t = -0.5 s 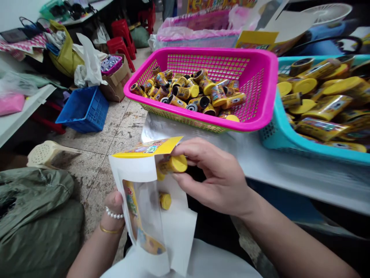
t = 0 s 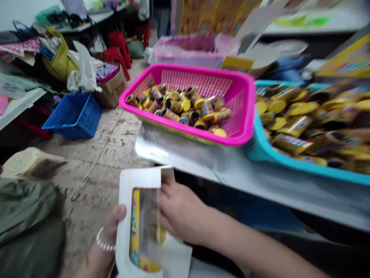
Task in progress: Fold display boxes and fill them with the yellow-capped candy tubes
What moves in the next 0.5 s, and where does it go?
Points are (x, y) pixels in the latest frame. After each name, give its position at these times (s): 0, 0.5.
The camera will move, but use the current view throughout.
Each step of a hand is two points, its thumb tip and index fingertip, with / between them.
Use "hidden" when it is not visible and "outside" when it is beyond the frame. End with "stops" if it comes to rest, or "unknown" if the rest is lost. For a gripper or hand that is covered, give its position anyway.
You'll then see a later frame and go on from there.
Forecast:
yellow and white windowed display box: (149, 224) (131, 178)
yellow-capped candy tube: (158, 234) (143, 193)
pair of yellow-capped candy tubes: (149, 176) (138, 173)
left hand: (128, 206)/(133, 211) (98, 164)/(112, 159)
right hand: (152, 209)/(146, 200) (214, 115)/(213, 114)

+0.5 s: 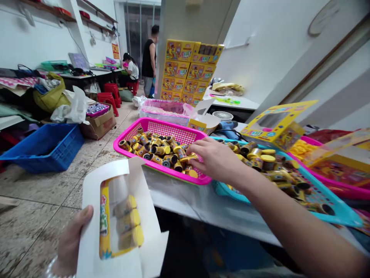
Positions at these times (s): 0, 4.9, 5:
yellow and white windowed display box: (120, 220) hidden (122, 231)
right hand: (188, 162)/(187, 160) (183, 157)/(183, 153) (183, 154)/(181, 148)

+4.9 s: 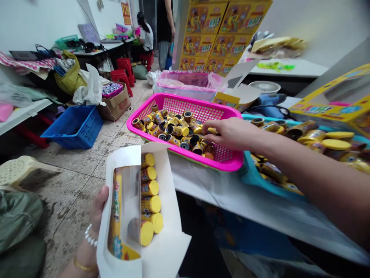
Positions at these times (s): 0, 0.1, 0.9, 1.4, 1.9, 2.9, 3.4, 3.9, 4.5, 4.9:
yellow and white windowed display box: hidden (134, 211) (135, 214) (135, 197) (136, 204) (131, 209) (130, 212) (129, 190) (130, 190) (120, 193)
yellow-capped candy tube: hidden (150, 223) (152, 217) (153, 214) (151, 210) (150, 218) (150, 213) (149, 210) (150, 212) (141, 211)
pair of yellow-capped candy tubes: hidden (147, 196) (148, 192) (149, 191) (148, 187) (147, 198) (146, 192) (145, 187) (146, 189) (137, 189)
yellow-capped candy tube: (213, 130) (213, 130) (137, 200) (139, 203) (138, 200) (136, 202) (135, 201) (134, 201) (136, 203) (128, 203)
yellow-capped candy tube: hidden hidden hidden hidden hidden (131, 172) (131, 179) (131, 185) (133, 187) (124, 188)
small bunch of yellow-capped candy tubes: hidden hidden hidden hidden hidden hidden hidden hidden (205, 110) (206, 125)
right hand: (205, 138)/(204, 133) (205, 134)/(203, 128) (146, 207)/(145, 207) (204, 145)/(205, 147) unknown

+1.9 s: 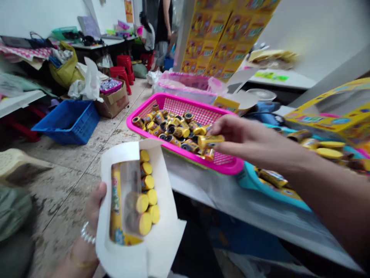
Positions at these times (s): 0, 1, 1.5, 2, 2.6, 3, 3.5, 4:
yellow and white windowed display box: (136, 207) (131, 213) (129, 215) (129, 193) (128, 192) (118, 195) (114, 208) (115, 205)
yellow-capped candy tube: (152, 214) (151, 222) (150, 217) (149, 213) (148, 215) (140, 214) (132, 214) (132, 217)
pair of yellow-capped candy tubes: (149, 190) (148, 201) (146, 194) (144, 189) (145, 191) (136, 191) (128, 191) (129, 194)
yellow-capped candy tube: (138, 203) (136, 205) (135, 204) (133, 203) (134, 205) (126, 205) (116, 206) (118, 207)
yellow-capped candy tube: hidden (132, 174) (132, 181) (131, 187) (131, 189) (123, 190) (113, 191) (116, 192)
small bunch of yellow-capped candy tubes: hidden hidden hidden hidden (205, 113) (205, 128) (199, 126) (152, 160)
left hand: (108, 187)/(128, 173) (109, 185)/(122, 183) (106, 193)/(119, 192) (98, 185)/(132, 162) (103, 188)/(131, 172) (91, 189)/(126, 170) (87, 188)/(106, 179) (88, 189)/(109, 186)

